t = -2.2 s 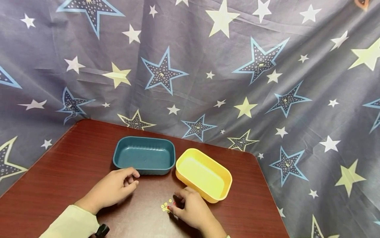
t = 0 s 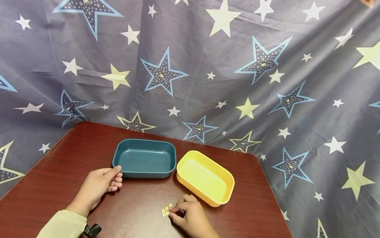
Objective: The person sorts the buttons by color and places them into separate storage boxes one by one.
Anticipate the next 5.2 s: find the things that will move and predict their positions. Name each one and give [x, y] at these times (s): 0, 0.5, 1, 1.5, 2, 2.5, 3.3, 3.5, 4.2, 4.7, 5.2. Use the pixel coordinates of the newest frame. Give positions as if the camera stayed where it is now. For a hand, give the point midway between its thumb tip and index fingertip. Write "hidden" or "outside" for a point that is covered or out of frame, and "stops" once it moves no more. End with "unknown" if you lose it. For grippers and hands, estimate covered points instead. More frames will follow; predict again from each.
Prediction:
small yellow button: hidden hidden hidden hidden hidden hidden [172, 207] [173, 204] [176, 193] [172, 176] [166, 162]
right hand: [166, 213] [169, 213] [169, 212] [169, 213] [169, 213] [169, 214] [170, 207] [171, 204] [172, 192] [168, 174] [163, 160]

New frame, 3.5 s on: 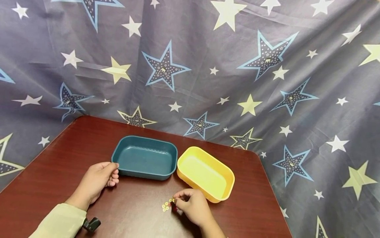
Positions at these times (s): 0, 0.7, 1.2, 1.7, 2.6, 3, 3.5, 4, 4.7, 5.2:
small yellow button: [173, 200] [176, 189] [173, 172] [167, 158] [164, 165] stops
right hand: [171, 200] [173, 188] [169, 171] [163, 157] [162, 153] [166, 154] [173, 169] [170, 195] [171, 201] [173, 201]

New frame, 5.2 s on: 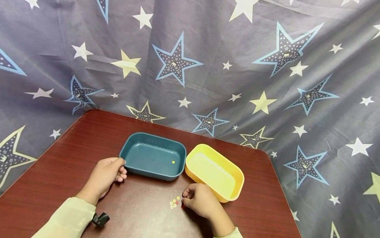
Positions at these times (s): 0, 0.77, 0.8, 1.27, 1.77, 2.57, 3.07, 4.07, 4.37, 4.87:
small red button: hidden hidden hidden hidden hidden [185, 199] [184, 198] [198, 179] [204, 169] [204, 164]
right hand: [181, 199] [182, 201] [182, 201] [183, 201] [182, 199] [183, 198] [182, 197] [195, 177] [200, 169] [200, 163]

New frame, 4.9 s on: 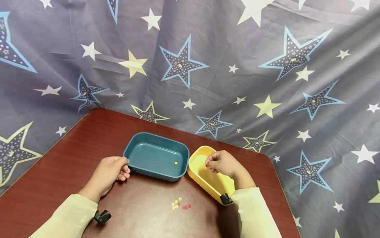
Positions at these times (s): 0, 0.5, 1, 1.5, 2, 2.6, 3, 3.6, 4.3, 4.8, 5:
right hand: [203, 165] [203, 169] [203, 168] [205, 169] [206, 171] [194, 187] [188, 200] [187, 205] stops

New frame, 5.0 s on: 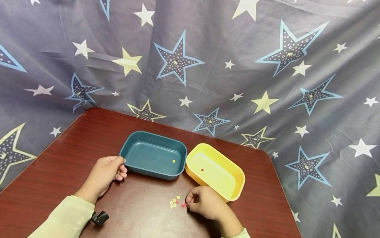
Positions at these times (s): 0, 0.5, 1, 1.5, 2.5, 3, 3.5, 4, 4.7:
small red button: [188, 204] [188, 204] [187, 205] [187, 204] [187, 203] [191, 196] [200, 181] [208, 168] [208, 165]
right hand: [185, 204] [185, 204] [185, 204] [185, 205] [187, 203] [189, 197] unknown

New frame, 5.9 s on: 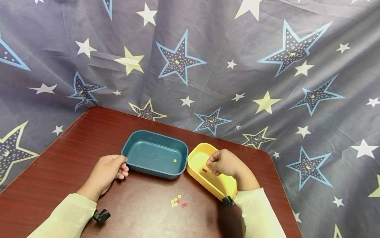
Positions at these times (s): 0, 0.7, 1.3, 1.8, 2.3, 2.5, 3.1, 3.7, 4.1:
right hand: [204, 166] [191, 182] [181, 192] [178, 195] stops

